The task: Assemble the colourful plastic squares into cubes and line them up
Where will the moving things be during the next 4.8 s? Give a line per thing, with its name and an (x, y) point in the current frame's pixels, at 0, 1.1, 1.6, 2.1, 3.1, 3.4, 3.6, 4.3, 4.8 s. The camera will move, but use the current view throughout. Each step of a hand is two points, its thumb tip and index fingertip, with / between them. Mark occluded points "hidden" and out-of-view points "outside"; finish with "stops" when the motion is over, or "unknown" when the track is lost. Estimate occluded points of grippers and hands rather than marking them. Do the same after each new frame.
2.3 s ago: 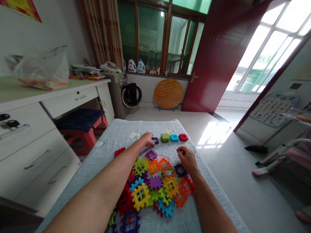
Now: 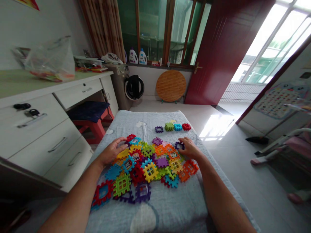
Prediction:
dark purple square: (179, 146) (158, 128) stops
red plastic square: hidden (123, 137) (122, 138) (123, 137) (141, 130) (165, 140) (176, 144) (177, 148) (177, 147)
dark purple window square: (143, 192) (143, 192) (143, 192) (143, 192) (143, 192) (143, 192) (143, 192) (145, 183) (147, 184)
right hand: (180, 150)/(177, 141) (162, 130)/(157, 126) (159, 130)/(154, 124) (134, 142)/(130, 142) (139, 130)/(138, 134) (163, 139)/(164, 142) (175, 144)/(173, 141) (176, 150)/(176, 143) (174, 152)/(172, 144)

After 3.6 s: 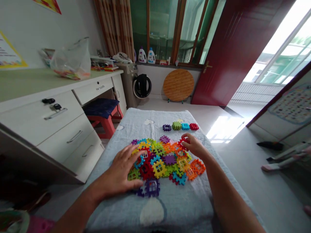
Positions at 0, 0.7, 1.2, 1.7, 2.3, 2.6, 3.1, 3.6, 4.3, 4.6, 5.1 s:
red plastic square: (184, 143) (187, 149) (186, 149) (185, 150) (188, 143) (173, 149) (144, 172) (144, 173) (190, 144) (190, 144) (195, 125)
red square frame: hidden hidden hidden (130, 172) (124, 172) (131, 164) (143, 168) (143, 171) (190, 146) (190, 145) (195, 126)
green window square: (134, 175) (135, 177) (137, 179) (138, 188) stops
dark purple window square: (152, 188) (154, 178) (156, 180) stops
left hand: (141, 181)/(144, 152) (151, 184)/(150, 160) (141, 184)/(135, 157) (141, 179)/(137, 157) (133, 174)/(134, 158) (140, 170)/(138, 152) (139, 162)/(143, 148) (140, 159)/(145, 148) (127, 152)/(130, 146) (119, 152)/(123, 147) (119, 155)/(119, 152)
right hand: (183, 143)/(181, 139) (184, 149)/(183, 142) (182, 151)/(180, 143) (181, 150)/(180, 143) (183, 145)/(183, 136) (170, 150)/(167, 138) (146, 172)/(140, 155) (145, 174)/(138, 158) (189, 147)/(187, 139) (190, 148)/(188, 143) (197, 128)/(194, 121)

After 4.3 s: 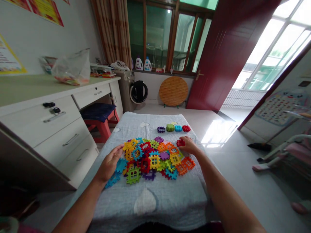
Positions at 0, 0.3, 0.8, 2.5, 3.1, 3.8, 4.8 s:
red plastic square: (181, 143) (181, 143) (186, 127) stops
red square frame: (181, 144) (181, 144) (186, 128) stops
red square with white window: (145, 146) (145, 146) (145, 146) (144, 146) (138, 152) (131, 149) (129, 150)
red square frame: (145, 165) (145, 165) (145, 165) (145, 165) (145, 165) (141, 167) (140, 147)
left hand: (123, 150)/(125, 145) (116, 149)/(119, 146) (115, 153)/(115, 151) unknown
right hand: (181, 147)/(179, 139) (182, 147)/(180, 143) (188, 129)/(186, 123) (153, 143)/(149, 144) (145, 149)/(144, 148) (145, 166)/(148, 159) (144, 153)/(146, 154)

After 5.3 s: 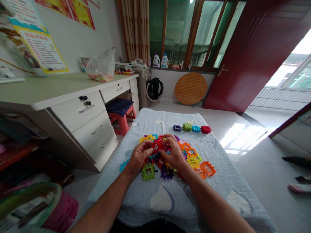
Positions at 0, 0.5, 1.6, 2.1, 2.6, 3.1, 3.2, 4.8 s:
red square with white window: (156, 146) (160, 147) (158, 146) (159, 146) (159, 146) (202, 136) (203, 138) (206, 128)
red square frame: (160, 144) (162, 146) (158, 148) (160, 147) (160, 147) (202, 137) (203, 139) (205, 129)
left hand: (153, 149)/(154, 145) (157, 152)/(156, 149) (157, 151)/(156, 148) (155, 148)/(156, 146) (156, 149)/(157, 146) (145, 143)/(145, 141) (143, 142)/(144, 141) (147, 147)/(146, 145)
right hand: (161, 151)/(162, 145) (162, 151)/(161, 139) (159, 152)/(156, 138) (159, 152)/(156, 138) (158, 152)/(155, 139) (198, 141)/(197, 134) (201, 143)/(200, 137) (208, 130)/(205, 122)

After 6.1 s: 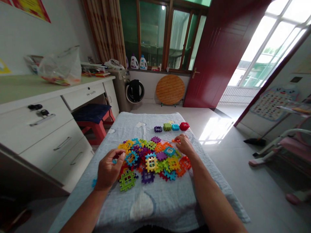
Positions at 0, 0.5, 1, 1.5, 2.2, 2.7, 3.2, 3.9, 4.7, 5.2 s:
orange square frame: (176, 141) (177, 142) (177, 143) (177, 143) (177, 143) (177, 143) (177, 142) (176, 142) (148, 129) (149, 131)
orange window square: (187, 162) (187, 162) (187, 162) (190, 149) (188, 150) (178, 141) (177, 141) (176, 141) (148, 128) (149, 129)
right hand: (178, 143)/(174, 142) (178, 146)/(175, 139) (187, 159)/(187, 153) (191, 150)/(191, 149) (186, 154)/(186, 148) (177, 147)/(175, 140) (179, 146)/(175, 140) (178, 147)/(177, 140) (149, 134)/(148, 128) (148, 134)/(147, 125)

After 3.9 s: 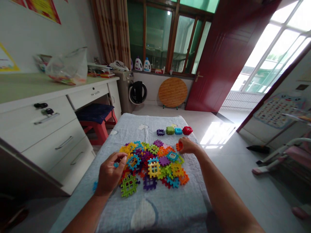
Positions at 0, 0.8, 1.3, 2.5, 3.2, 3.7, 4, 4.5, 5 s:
orange square frame: (179, 147) (150, 132) stops
orange window square: (179, 146) (151, 131) stops
blue square with white window: hidden hidden hidden hidden hidden (126, 149) (123, 146) (119, 145) (124, 146)
blue square with white window: hidden hidden hidden (135, 151) (135, 151) (135, 151) (135, 151) (131, 150) (156, 145)
left hand: (126, 158)/(126, 157) (126, 158)/(128, 158) (126, 158)/(127, 158) (142, 152)/(143, 143) (137, 148)/(138, 144) (125, 144)/(127, 141) (121, 142)/(122, 138) (119, 143)/(118, 139) (127, 151)/(127, 140)
right hand: (181, 152)/(180, 145) (151, 138)/(151, 131) (151, 137)/(150, 128) (169, 148)/(166, 145) (159, 148)/(156, 145) (156, 151)/(152, 149) (147, 151)/(143, 146) (136, 154)/(135, 151) (160, 141)/(155, 141)

